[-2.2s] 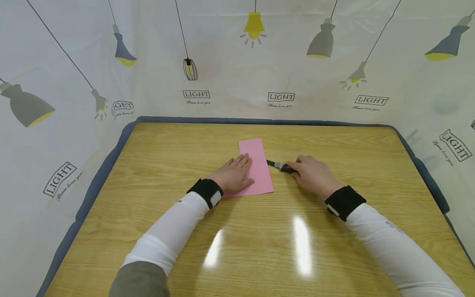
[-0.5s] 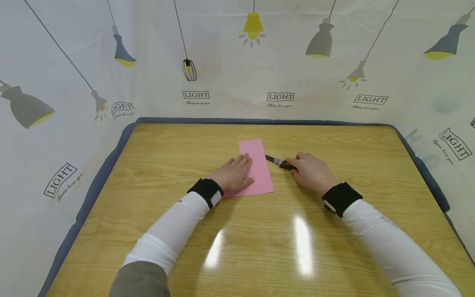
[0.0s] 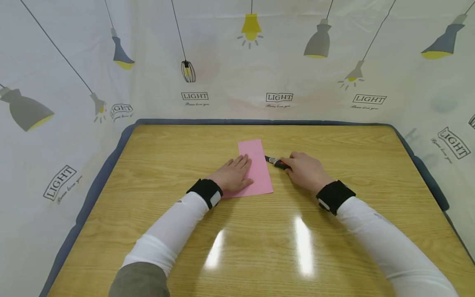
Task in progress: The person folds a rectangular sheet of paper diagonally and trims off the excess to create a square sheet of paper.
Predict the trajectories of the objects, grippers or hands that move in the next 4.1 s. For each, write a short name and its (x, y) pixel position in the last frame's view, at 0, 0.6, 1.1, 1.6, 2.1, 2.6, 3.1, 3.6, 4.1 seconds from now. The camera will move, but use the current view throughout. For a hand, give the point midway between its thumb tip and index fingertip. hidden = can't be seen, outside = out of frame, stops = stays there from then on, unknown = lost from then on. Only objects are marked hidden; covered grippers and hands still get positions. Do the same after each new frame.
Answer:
black and orange utility knife: (281, 164) (276, 160) (284, 158) (287, 158) (278, 154) (273, 151) (279, 149) (299, 149) (335, 158)
right hand: (281, 164) (277, 161) (284, 159) (286, 158) (279, 155) (274, 152) (281, 150) (299, 151) (332, 160)

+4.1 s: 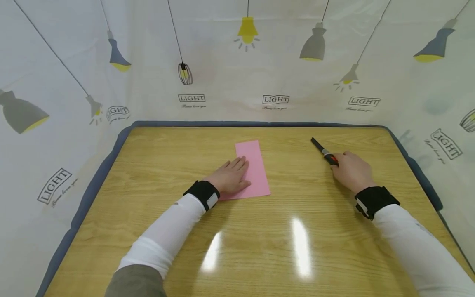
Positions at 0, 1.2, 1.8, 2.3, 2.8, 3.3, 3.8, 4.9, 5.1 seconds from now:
narrow pink paper strip: (252, 168) (252, 168) (261, 170) (261, 170) (261, 168) (275, 169) (297, 170) (302, 168) (302, 168)
left hand: (249, 171) (253, 172) (259, 173) (245, 178) unknown
right hand: (329, 161) (308, 159) (259, 178) (259, 178) (246, 180) (260, 175) (282, 175) (269, 167) (268, 166)

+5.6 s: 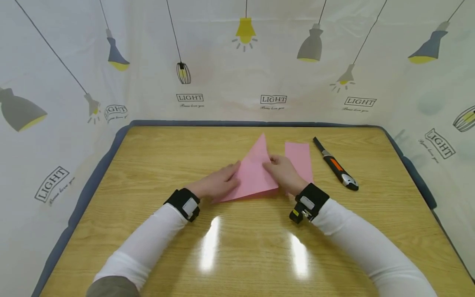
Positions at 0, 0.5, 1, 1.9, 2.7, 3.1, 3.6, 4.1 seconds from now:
pink paper sheet: (251, 174) (247, 164) (249, 161) (247, 165) (249, 167) stops
left hand: (240, 169) (239, 160) (227, 157) (219, 158) (222, 161) (222, 161) (223, 155) (244, 173)
right hand: (263, 160) (262, 151) (271, 154) (276, 167) (277, 169) (266, 158) (264, 162) (264, 162)

